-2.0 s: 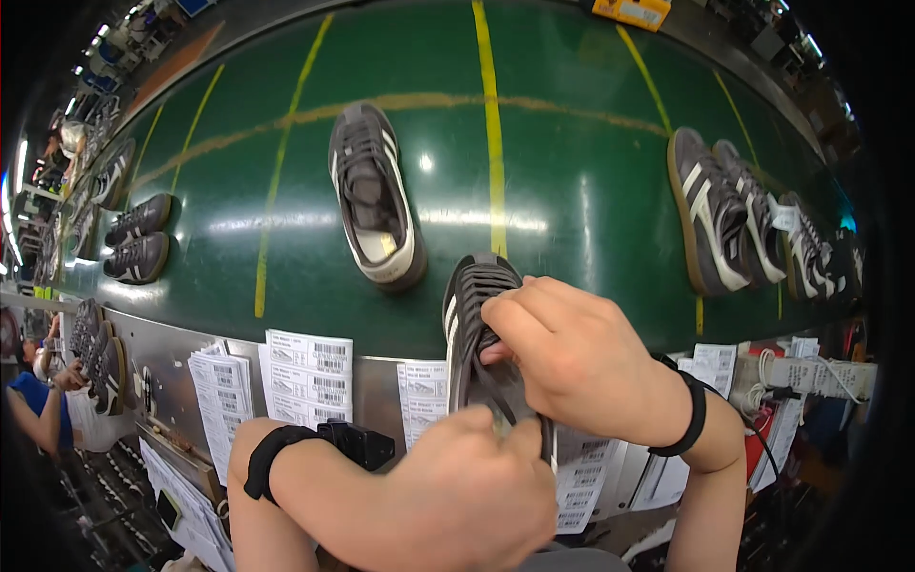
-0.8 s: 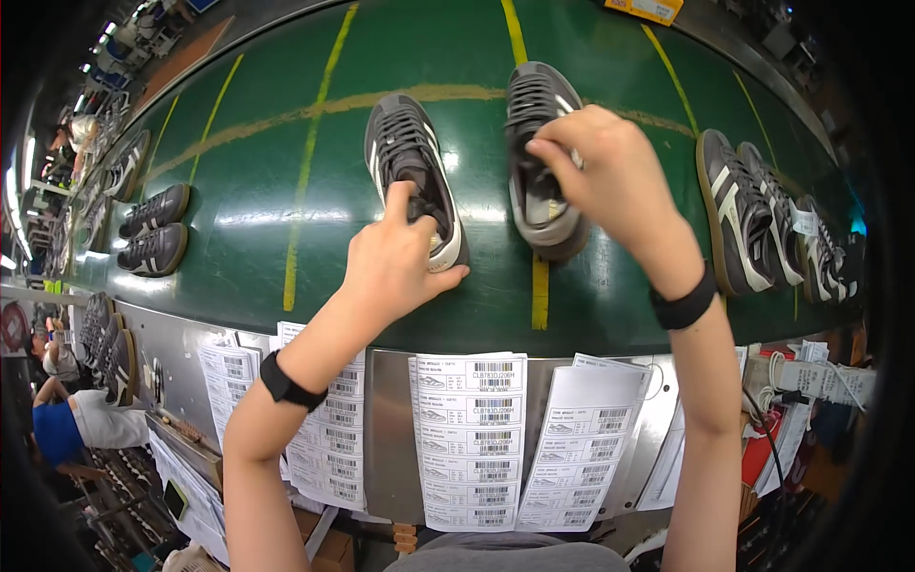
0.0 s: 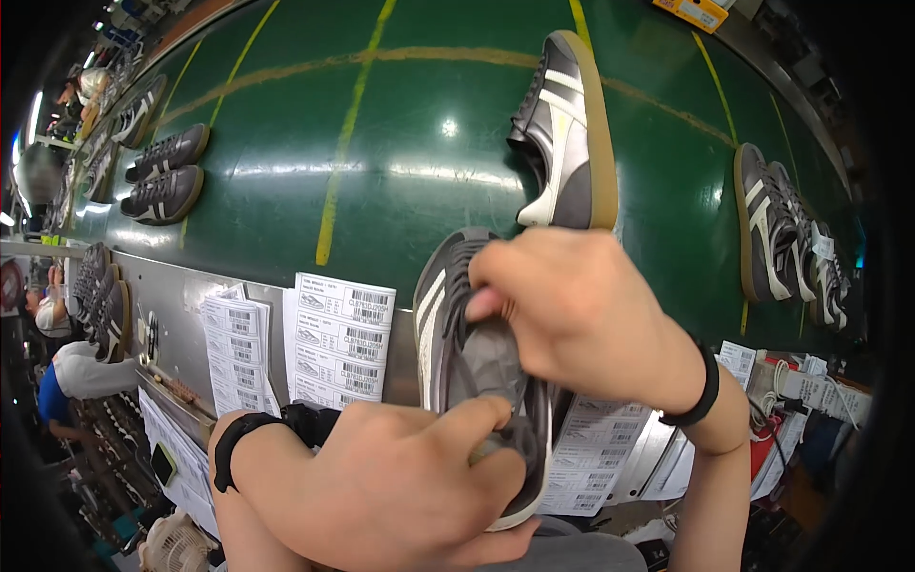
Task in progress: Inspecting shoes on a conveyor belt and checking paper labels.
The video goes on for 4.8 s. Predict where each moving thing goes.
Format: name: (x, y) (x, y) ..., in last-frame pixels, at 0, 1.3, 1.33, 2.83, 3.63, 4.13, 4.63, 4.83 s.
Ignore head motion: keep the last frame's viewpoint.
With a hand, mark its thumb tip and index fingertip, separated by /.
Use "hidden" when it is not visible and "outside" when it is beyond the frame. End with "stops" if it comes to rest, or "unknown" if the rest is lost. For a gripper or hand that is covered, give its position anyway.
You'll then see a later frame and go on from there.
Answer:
grey sneaker with white stripes: (479, 369) (522, 154) (522, 154) (522, 154) (522, 154) (600, 175) (618, 191) (618, 191)
rubber-banded bundle of label sheets: (675, 458) (675, 427) (683, 427) (513, 408) (619, 349) (683, 408) (685, 382) (685, 382)
small barcode label: hidden hidden hidden (677, 471) (716, 203) stops
left hand: (494, 508)/(438, 487) (687, 391)/(694, 345) (684, 389)/(692, 341) (521, 469)/(523, 420) (604, 425)/(599, 326) (592, 287)/(589, 242) (303, 182)/(288, 146) (184, 167)/(157, 156)
right hand: (494, 300)/(488, 282) (646, 472)/(686, 456) (646, 472)/(684, 456) (720, 476)/(746, 474) (642, 465)/(674, 383) (694, 426)/(734, 395) unknown

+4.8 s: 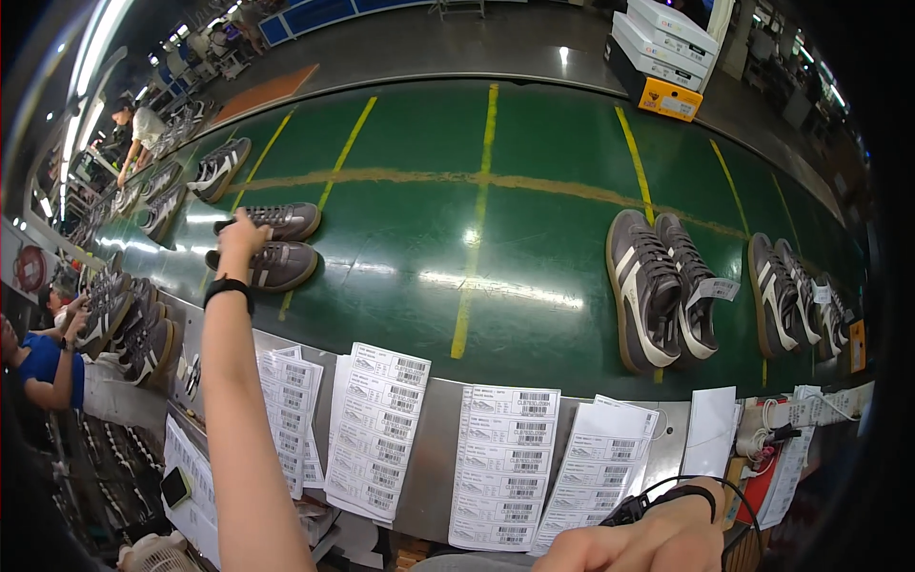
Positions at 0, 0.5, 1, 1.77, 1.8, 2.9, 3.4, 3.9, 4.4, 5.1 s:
grey sneaker with white stripes: (272, 265) (270, 270) (487, 271) (524, 333) (523, 334) (515, 366) (544, 291) (556, 291) (550, 314) (554, 393)
grey sneaker with white stripes: (274, 222) (270, 227) (481, 219) (499, 231) (499, 231) (499, 231) (506, 227) (459, 244) (470, 246) (470, 246)
left hand: (272, 228)/(245, 209) (253, 227)/(239, 241) (419, 219)/(422, 228) (486, 418)/(475, 387) (493, 423)/(479, 394) (496, 419)/(497, 404) (438, 240)/(440, 212) (395, 259)/(394, 234) (499, 364)/(501, 332) (542, 478)/(521, 443)
right hand: outside (597, 475)/(599, 449) (567, 480)/(570, 468) (537, 326)/(544, 300) (536, 330)/(542, 303) (526, 306)/(531, 316) (556, 272)/(572, 269) (566, 279)/(589, 273) (564, 297)/(569, 289) (571, 357)/(580, 350)

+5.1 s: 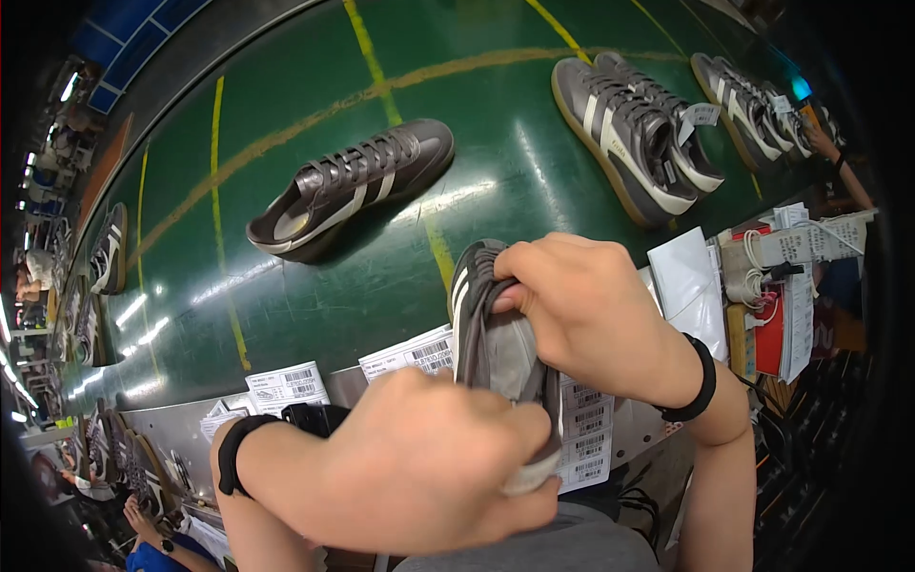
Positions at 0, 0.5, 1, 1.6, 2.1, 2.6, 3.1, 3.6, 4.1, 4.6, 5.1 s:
grey sneaker with white stripes: (503, 357) (515, 339) (478, 174) (453, 198) (453, 198) (491, 196) (513, 204) stops
grey sneaker with white stripes: (352, 187) (352, 187) (362, 182) (361, 375) (375, 377) (436, 106) (483, 132) stops
stack of barcode label sheets: (415, 365) (415, 365) (415, 365) (415, 365) (415, 365) (415, 365) (398, 450) (402, 470) (431, 519) (416, 511) (423, 451)
left hand: (534, 471)/(483, 450) (522, 491)/(487, 464) (281, 264)/(269, 239) (397, 496)/(339, 498) (394, 498)/(357, 500) (393, 200)/(393, 181) (365, 443)/(345, 416) (422, 539)/(413, 533) (438, 561)/(432, 552) (414, 557)/(412, 552) (395, 461)/(389, 434)
right hand: (510, 285)/(519, 272) (502, 268)/(508, 273) (501, 191)/(515, 191) (336, 336)/(322, 316) (319, 291)/(347, 306) (480, 247)/(476, 230) (438, 378)/(433, 362) (359, 533)/(379, 526) outside/(450, 571) (397, 550)/(414, 539) (702, 185)/(690, 180)

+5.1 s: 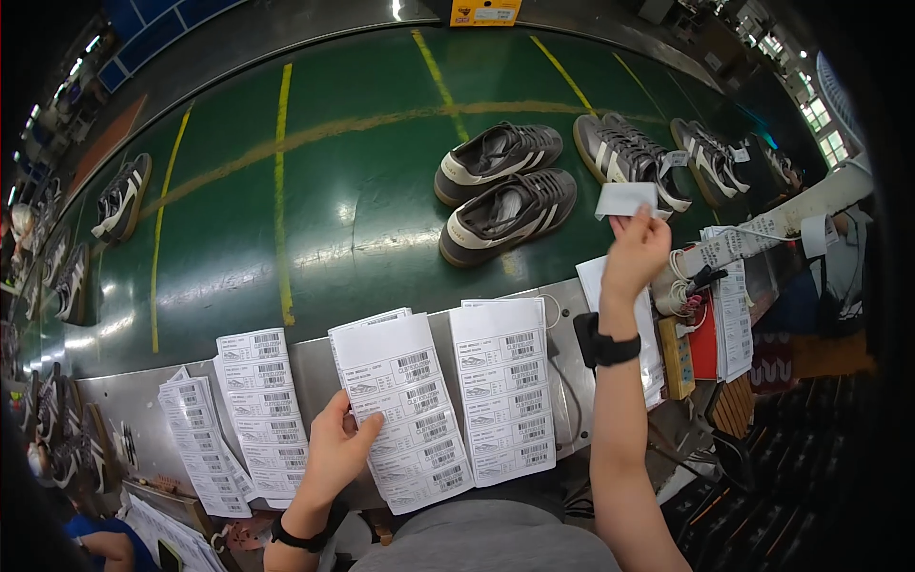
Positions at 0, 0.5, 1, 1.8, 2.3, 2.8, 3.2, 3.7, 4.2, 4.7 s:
grey sneaker with white stripes: (508, 216) (508, 216) (512, 202) (531, 203) stops
grey sneaker with white stripes: (497, 160) (497, 160) (516, 145) (525, 157) stops
grey sneaker with white stripes: (129, 199) (129, 199) (129, 199) (129, 199) (129, 199) (136, 191) (136, 218) (397, 204) (418, 193) (419, 272)
grey sneaker with white stripes: (110, 202) (110, 202) (110, 202) (110, 202) (110, 202) (115, 190) (128, 265) (321, 200) (336, 202) (336, 202)
stack of barcode label sheets: (403, 415) (388, 400) stops
small barcode label: (626, 199) (569, 190) stops
left hand: (380, 416)/(374, 395) (396, 386)/(391, 315) (452, 228)/(464, 195) (390, 190)/(389, 156) (134, 253)/(109, 218) (130, 234)/(114, 230) (136, 234)/(129, 242) (371, 277)/(360, 251) (410, 288)/(413, 255) (461, 394)/(446, 362)
right hand: (637, 209)/(629, 207) (537, 279)/(555, 242) (518, 405)/(529, 375) (517, 391)/(525, 370) (515, 324)/(524, 313) (512, 320)/(514, 307) (524, 331)/(530, 310) (421, 278)/(429, 232) (424, 217)/(429, 195) (423, 258)/(423, 253)

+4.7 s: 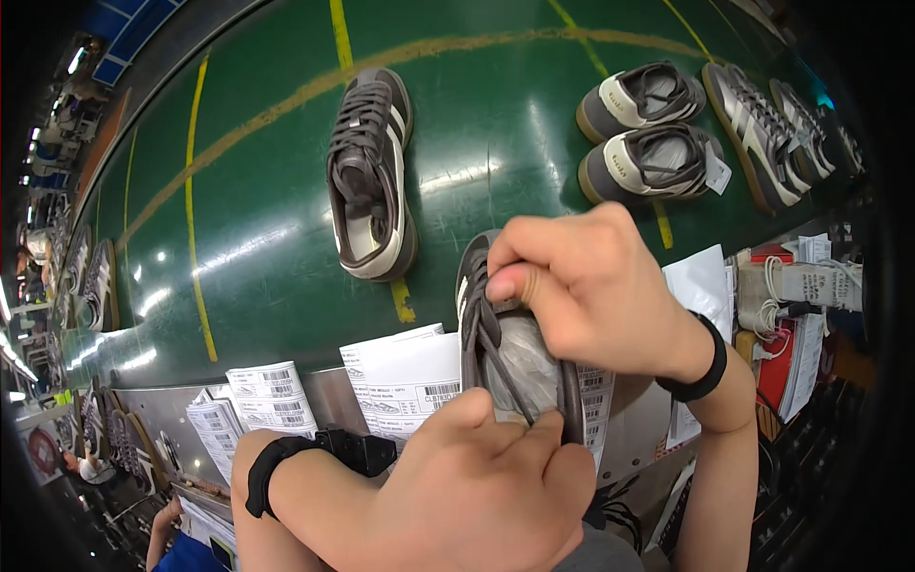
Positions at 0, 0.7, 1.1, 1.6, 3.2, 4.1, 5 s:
grey sneaker with white stripes: (515, 350) (521, 129) (591, 111) stops
grey sneaker with white stripes: (370, 172) (386, 164) (412, 232) (464, 356) (482, 140) stops
grey sneaker with white stripes: (101, 286) (101, 286) (101, 286) (101, 286) (101, 286) (101, 286) (121, 274)
stack of barcode label sheets: (272, 403) (272, 403) (272, 403) (272, 403) (380, 440) (283, 422) (283, 422)
small barcode label: hidden hidden hidden hidden hidden (614, 95) (632, 105)
left hand: (554, 506)/(543, 480) (415, 281)/(397, 230) (447, 348)/(408, 322) (491, 528)/(474, 498) (324, 549)/(308, 514) (241, 437)/(212, 415) (122, 328)/(106, 323)
right hand: (513, 282)/(513, 276) (554, 127)/(551, 116) (405, 228)/(402, 172) (452, 263)/(479, 284) (300, 527)/(288, 496) (610, 92)/(639, 70) (501, 393)/(499, 321)

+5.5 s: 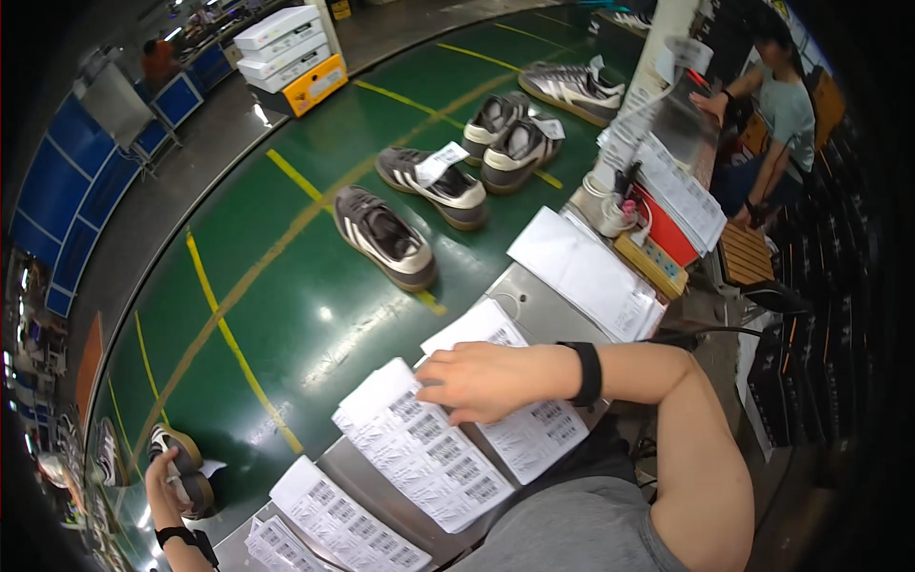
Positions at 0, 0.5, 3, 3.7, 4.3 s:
grey sneaker with white stripes: (177, 450) (344, 280) (336, 252) stops
grey sneaker with white stripes: (192, 492) (287, 302) (334, 359) (273, 333) (285, 327)
left hand: (172, 452)/(165, 465) (365, 364)/(338, 349) (400, 421)/(358, 414) (372, 502)/(331, 490) (354, 560)/(317, 565)
right hand: (455, 420)/(427, 397) (312, 329)/(305, 300) (346, 343)/(324, 327) (307, 367)/(307, 359) (306, 509)/(312, 508)

